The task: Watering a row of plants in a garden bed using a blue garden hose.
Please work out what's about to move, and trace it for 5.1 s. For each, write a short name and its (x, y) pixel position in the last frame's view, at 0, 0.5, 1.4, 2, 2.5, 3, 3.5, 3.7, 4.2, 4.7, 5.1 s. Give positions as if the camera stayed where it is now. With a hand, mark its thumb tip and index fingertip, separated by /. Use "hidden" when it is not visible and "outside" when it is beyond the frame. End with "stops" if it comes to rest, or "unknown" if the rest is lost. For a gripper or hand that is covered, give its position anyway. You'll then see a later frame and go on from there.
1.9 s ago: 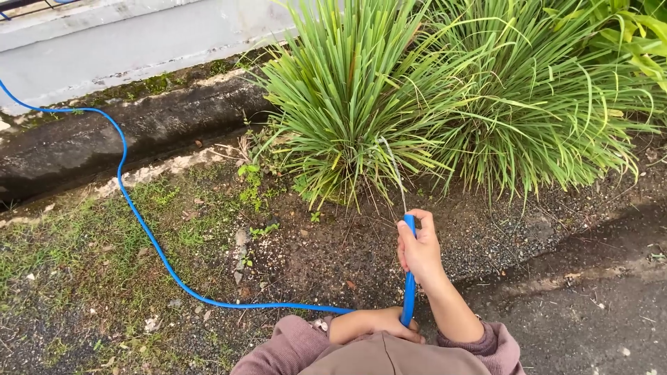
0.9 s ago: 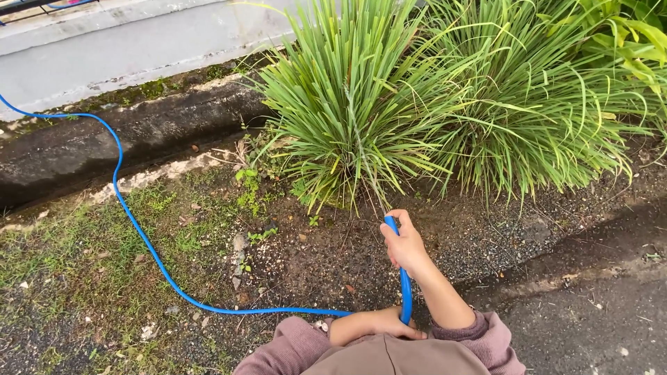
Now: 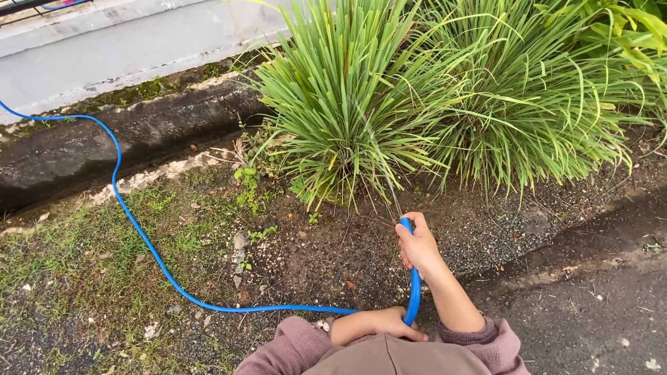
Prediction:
left hand: (427, 339)/(413, 341) (427, 339)/(410, 340) (425, 347)/(405, 340) (429, 348)/(420, 350) (429, 351)/(417, 354) (427, 352)/(403, 340) (428, 351)/(404, 345) (429, 350)/(404, 345) (430, 349)/(407, 346) (432, 348)/(418, 352) (435, 347)/(412, 342)
right hand: (399, 226)/(399, 222) (399, 226)/(399, 223) (403, 233)/(403, 229) (404, 239)/(403, 236) (392, 240)/(391, 237) (384, 240)/(383, 235) (380, 243)/(379, 240) (380, 243)/(379, 241) (387, 243)/(388, 240) (399, 242)/(399, 239) (405, 238)/(406, 236)

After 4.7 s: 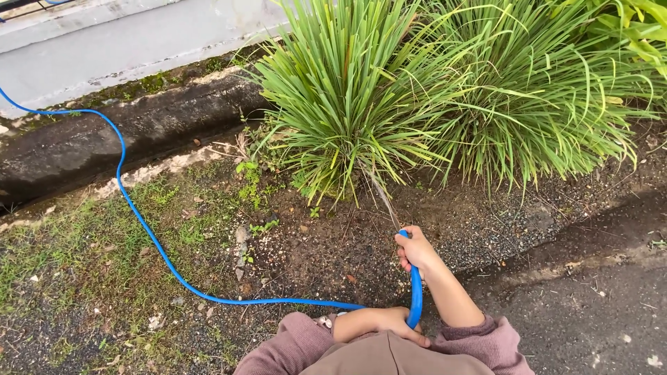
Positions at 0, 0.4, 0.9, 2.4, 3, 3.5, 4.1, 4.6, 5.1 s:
blue garden hose: (417, 295) (420, 293) (421, 292) (421, 298) (429, 301) (425, 303) (415, 297) (414, 295) (411, 293)
left hand: (429, 342)/(416, 346) (432, 341)/(409, 336) (432, 341)/(406, 326) (431, 347)/(406, 336) (435, 348)/(410, 333) (435, 342)/(410, 330) (427, 339)/(405, 329) (425, 342)/(405, 334) (424, 338)/(400, 327)
right hand: (397, 236)/(398, 233) (404, 232)/(405, 230) (407, 228)/(407, 225) (406, 235)/(405, 232) (420, 232)/(420, 228) (411, 236)/(414, 229) (399, 230)/(402, 222) (398, 227)/(400, 224) (397, 225)/(399, 218)

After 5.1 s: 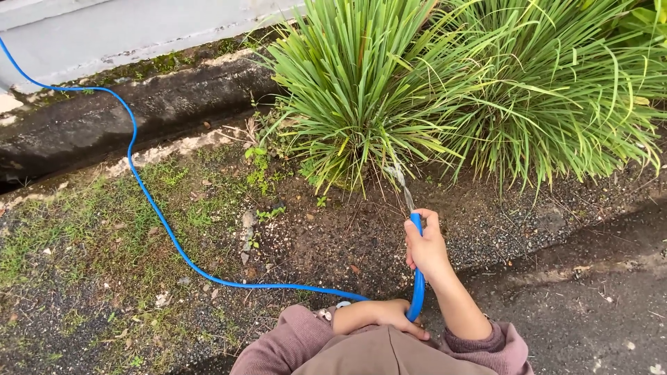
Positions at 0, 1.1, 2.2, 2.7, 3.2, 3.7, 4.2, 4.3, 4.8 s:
blue garden hose: (419, 292) (449, 300) (465, 299) (464, 298) (460, 303) (450, 315) (433, 327) (429, 326) (427, 316)
left hand: (429, 337)/(405, 324) (443, 345)/(421, 326) (450, 340)/(430, 320) (451, 338)/(429, 316) (446, 343)/(426, 321) (435, 356)/(415, 333) (417, 369)/(411, 361) (415, 369)/(401, 353) (422, 359)/(403, 336)
right hand: (409, 222)/(411, 215) (462, 231)/(469, 229) (490, 234)/(499, 233) (489, 234)/(498, 231) (490, 240)/(498, 240) (483, 251)/(491, 252) (467, 262)/(477, 262) (461, 263)/(470, 262) (450, 247)/(457, 244)

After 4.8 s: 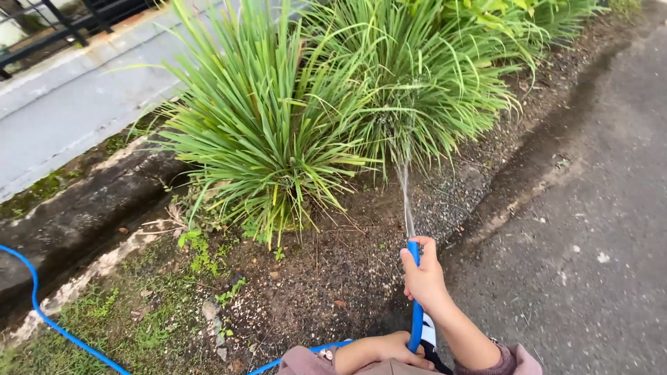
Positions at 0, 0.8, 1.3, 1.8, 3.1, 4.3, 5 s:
blue garden hose: (417, 323) (507, 284) (542, 268) (549, 270) (485, 252) (522, 213) (505, 223)
left hand: (432, 365)/(406, 353) (512, 324)/(486, 317) (547, 305)/(518, 299) (558, 305)/(524, 293) (492, 286)/(492, 284) (525, 251)/(503, 249) (420, 274)/(410, 277)
right hand: (405, 251)/(409, 245) (505, 217)/(508, 213) (528, 207)/(529, 201) (535, 210)/(535, 205) (469, 192)/(469, 186) (520, 152)/(522, 150) (580, 109)/(587, 99)

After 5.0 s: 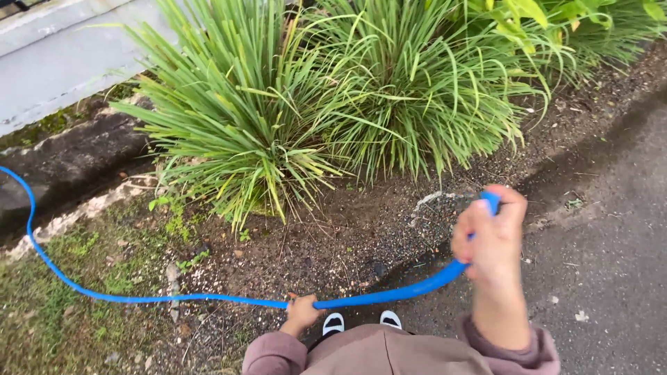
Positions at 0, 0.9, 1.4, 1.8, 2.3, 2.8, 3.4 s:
blue garden hose: (401, 293) (421, 312) (431, 314) (436, 329) (429, 333) (426, 335) (425, 291)
left hand: (330, 308)/(319, 309) (307, 373)/outside (315, 369)/(301, 374) (314, 364)/(302, 371) (306, 366)/(293, 373) (307, 365)/(297, 369) (322, 357)/(311, 363)
right hand: (480, 203)/(490, 193) (472, 147)/(472, 140) (470, 192)/(474, 172) (465, 224)/(466, 218) (462, 250)/(464, 245) (445, 252)/(448, 244) (485, 150)/(486, 150)

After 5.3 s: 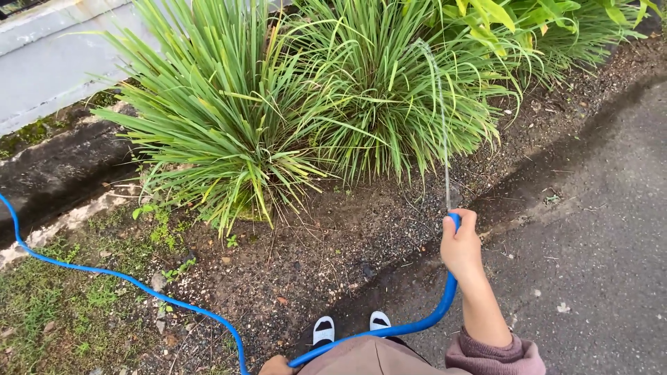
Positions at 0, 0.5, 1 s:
blue garden hose: (417, 326) (420, 340) (420, 347)
right hand: (449, 220)/(452, 216) (434, 238)/(437, 234) (453, 247)/(455, 244)

